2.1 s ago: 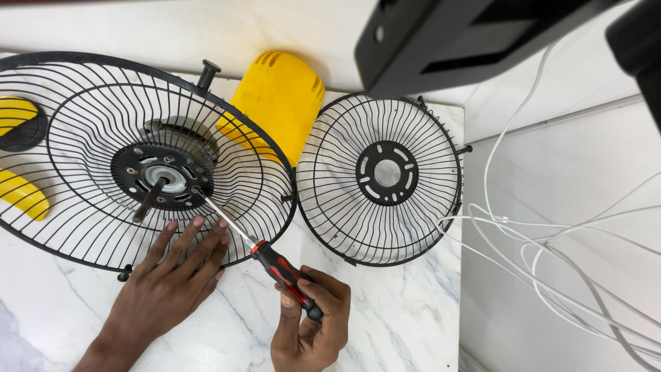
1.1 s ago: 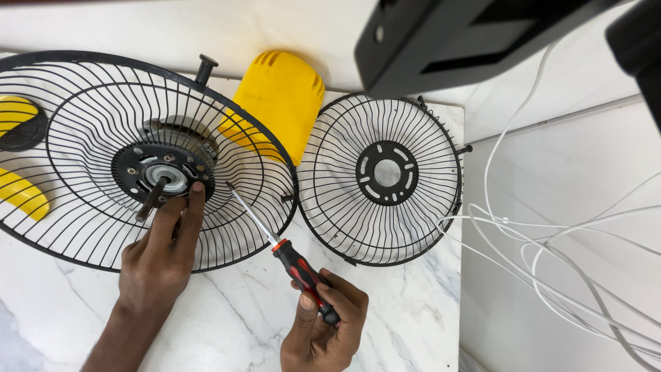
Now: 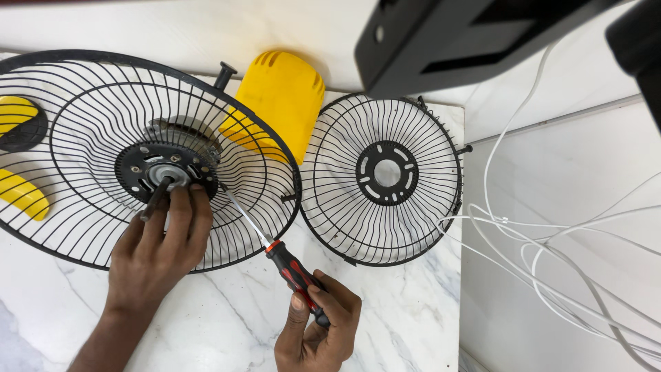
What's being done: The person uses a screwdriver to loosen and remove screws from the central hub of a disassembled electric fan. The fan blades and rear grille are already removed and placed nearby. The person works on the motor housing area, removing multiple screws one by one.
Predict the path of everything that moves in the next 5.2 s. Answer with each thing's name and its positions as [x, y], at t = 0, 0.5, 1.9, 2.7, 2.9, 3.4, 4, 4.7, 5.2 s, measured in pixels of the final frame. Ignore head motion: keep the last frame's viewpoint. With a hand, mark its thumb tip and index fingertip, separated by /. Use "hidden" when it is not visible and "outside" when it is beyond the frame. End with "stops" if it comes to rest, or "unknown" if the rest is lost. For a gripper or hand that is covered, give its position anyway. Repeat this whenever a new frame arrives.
red and black screwdriver: [277, 252] [249, 277] [210, 275] [207, 275] [205, 275] [211, 274] [202, 275] [220, 273] [214, 274]
left hand: [188, 204]/[188, 188] [200, 238]/[194, 208] [200, 242]/[193, 221] [194, 251]/[193, 232] [191, 251]/[192, 228] [197, 247]/[193, 230] [181, 247]/[190, 228] [201, 246]/[199, 220] [200, 243]/[194, 224]
right hand: [297, 294]/[315, 285] [252, 336]/[270, 330] [184, 349]/[200, 333] [180, 344]/[203, 333] [197, 341]/[224, 312] [186, 353]/[221, 331] [175, 349]/[190, 330] [201, 343]/[232, 334] [202, 334]/[212, 320]

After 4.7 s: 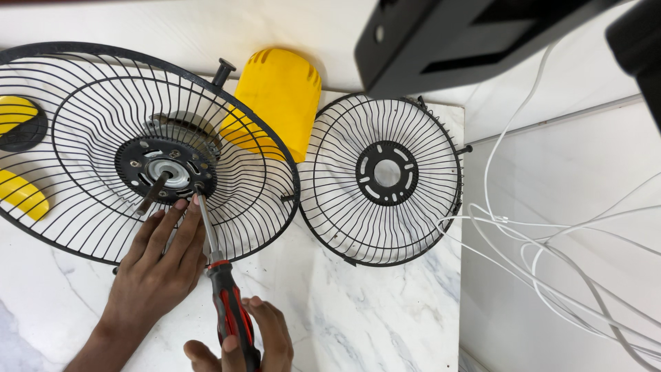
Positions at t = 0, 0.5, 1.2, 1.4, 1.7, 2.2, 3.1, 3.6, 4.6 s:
red and black screwdriver: [221, 275] [215, 276] [214, 275] [208, 276] [210, 275] [208, 275] [205, 263] [212, 257] [275, 232]
large black fan grille with motor: [165, 170] [165, 170] [164, 170] [164, 168] [165, 168] [164, 168] [165, 150] [165, 141] [166, 141]
small metal screw: [198, 187] [198, 187] [197, 186] [197, 186] [198, 186] [198, 185] [196, 170] stops
left hand: [201, 248]/[199, 221] [200, 245]/[195, 225] [201, 245]/[195, 225] [198, 249]/[191, 231] [197, 247]/[195, 225] [193, 249]/[193, 231] [198, 241]/[194, 203] [218, 243]/[211, 194] [208, 220]/[201, 196]
right hand: [202, 345]/[233, 336] [203, 336]/[213, 321] [192, 344]/[210, 339] [196, 343]/[218, 319] [194, 327]/[209, 323] [198, 340]/[220, 315] [188, 317]/[190, 320] [204, 309]/[198, 306] [267, 282]/[281, 275]

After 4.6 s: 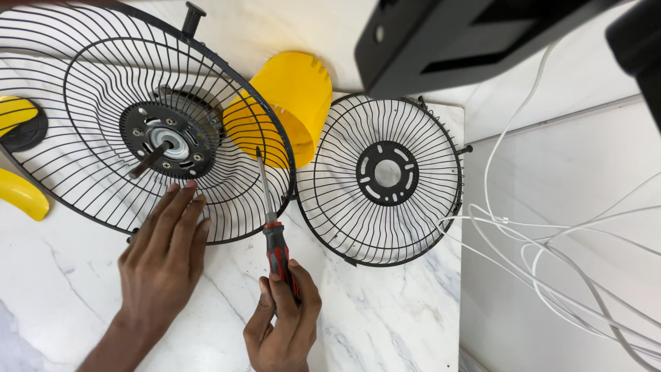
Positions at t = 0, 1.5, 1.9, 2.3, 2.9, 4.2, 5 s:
red and black screwdriver: [274, 231] [245, 246] [245, 246] [251, 242] [271, 254] [217, 283] [202, 283]
large black fan grille with motor: [167, 142] [163, 139] [163, 140] [163, 140] [163, 140] [163, 140] [168, 166]
left hand: [207, 220]/[200, 196] [190, 167]/[177, 161] [207, 236]/[200, 232] [189, 275]/[195, 259] [236, 286]/[253, 262] [147, 274]/[134, 263] [186, 254]/[175, 213]
right hand: [265, 281]/[279, 274] [236, 289]/[252, 264] [240, 285]/[255, 263] [245, 276]/[256, 250] [262, 293]/[280, 276] [217, 322]/[223, 315] [205, 320]/[209, 313]

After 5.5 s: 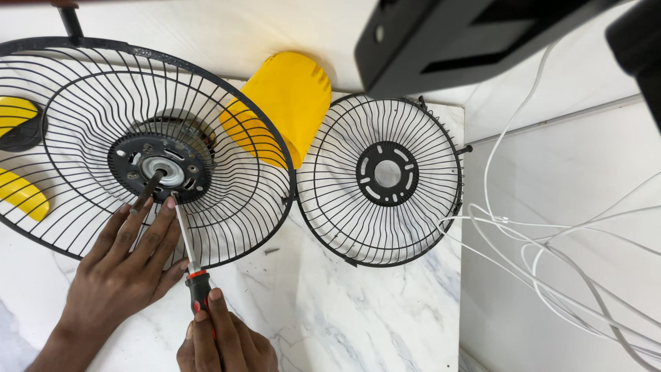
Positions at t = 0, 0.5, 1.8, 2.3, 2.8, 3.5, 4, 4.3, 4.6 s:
red and black screwdriver: [198, 282] [183, 278] [200, 274] [172, 279] [180, 277] stops
left hand: [189, 257]/[176, 218] [198, 269]/[193, 216] [200, 269]/[209, 225] [208, 275]/[211, 223] stops
right hand: [194, 324]/[204, 312] [156, 341]/[176, 336] [202, 339]/[221, 319] [154, 351]/[189, 320] [158, 344]/[168, 327] [142, 344]/[182, 322] [157, 346]/[177, 332] [163, 335]/[168, 329] [163, 345]/[172, 327]

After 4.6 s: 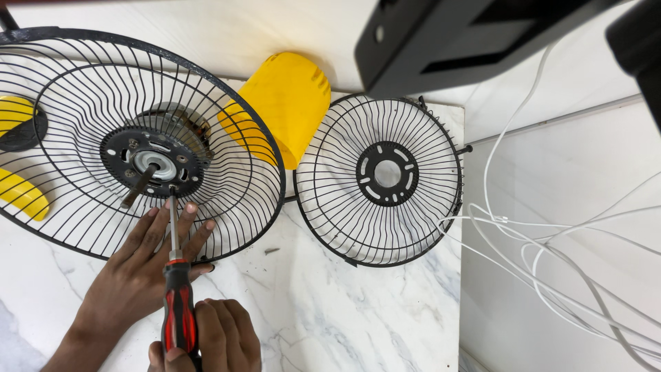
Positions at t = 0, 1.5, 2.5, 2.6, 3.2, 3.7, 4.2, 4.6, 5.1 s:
red and black screwdriver: [177, 274] [186, 261] [174, 261] [178, 260] [191, 257] [184, 248] [183, 244] [195, 235] [185, 235]
large black fan grille with motor: [152, 162] [147, 149] [156, 158] [156, 158] [155, 157] [148, 148] [146, 141] [138, 135] [137, 130]
left hand: [209, 269]/[212, 220] [175, 255]/[154, 206] [188, 268]/[210, 230] [188, 269]/[211, 229] [183, 262]/[202, 230] [188, 260]/[206, 223] [184, 253]/[190, 230] [179, 248]/[196, 218] [188, 256]/[207, 210]
right hand: [161, 343]/[170, 325] [164, 328]/[185, 317] [142, 332]/[178, 302] [148, 328]/[179, 297] [157, 319]/[175, 321] [154, 306]/[172, 314] [155, 301]/[179, 305] [180, 292]/[206, 286] [170, 288]/[178, 287]

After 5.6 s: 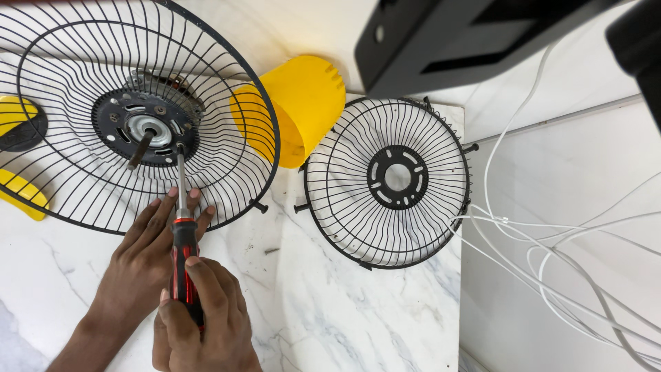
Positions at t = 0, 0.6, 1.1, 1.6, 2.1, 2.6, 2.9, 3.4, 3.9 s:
right hand: [162, 296]/[173, 295] [160, 292]/[182, 288] [163, 289]/[170, 294] [148, 289]/[152, 301] [152, 293]/[158, 299] [183, 286]/[166, 281] [169, 290]/[167, 284] [160, 287]/[159, 294] [156, 287]/[156, 291]

